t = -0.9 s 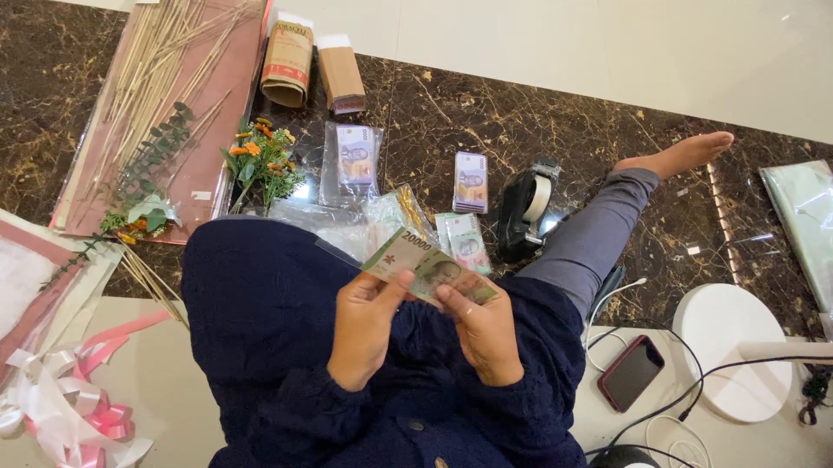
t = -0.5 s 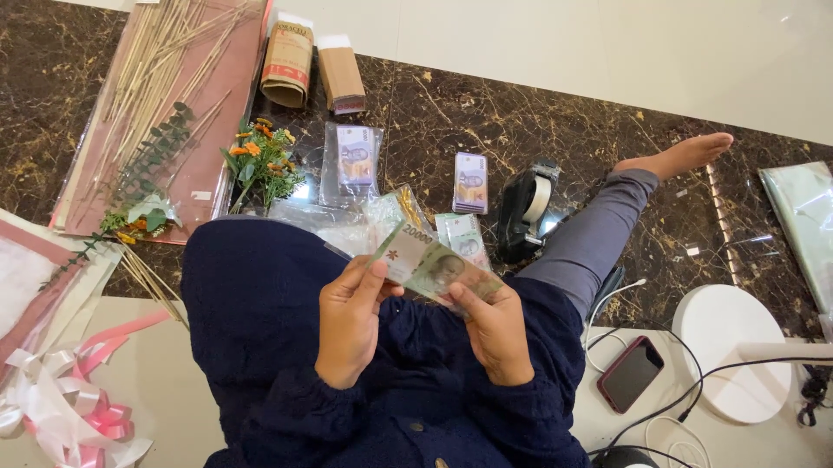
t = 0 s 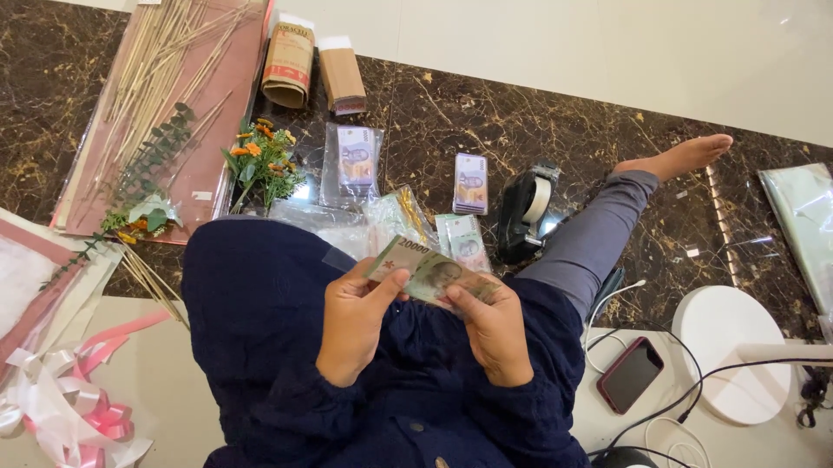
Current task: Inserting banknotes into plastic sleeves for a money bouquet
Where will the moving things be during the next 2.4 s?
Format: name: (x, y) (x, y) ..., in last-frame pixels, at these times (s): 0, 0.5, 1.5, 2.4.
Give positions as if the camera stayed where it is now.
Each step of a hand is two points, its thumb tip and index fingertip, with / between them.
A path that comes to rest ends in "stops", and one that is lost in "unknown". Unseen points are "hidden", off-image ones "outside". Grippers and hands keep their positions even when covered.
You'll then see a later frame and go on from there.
green 20000 rupiah banknote: (432, 273) (427, 273) (419, 275) (414, 273)
left hand: (408, 274)/(403, 261) (409, 273)/(403, 262) (408, 279)/(404, 269) (418, 278)/(417, 287)

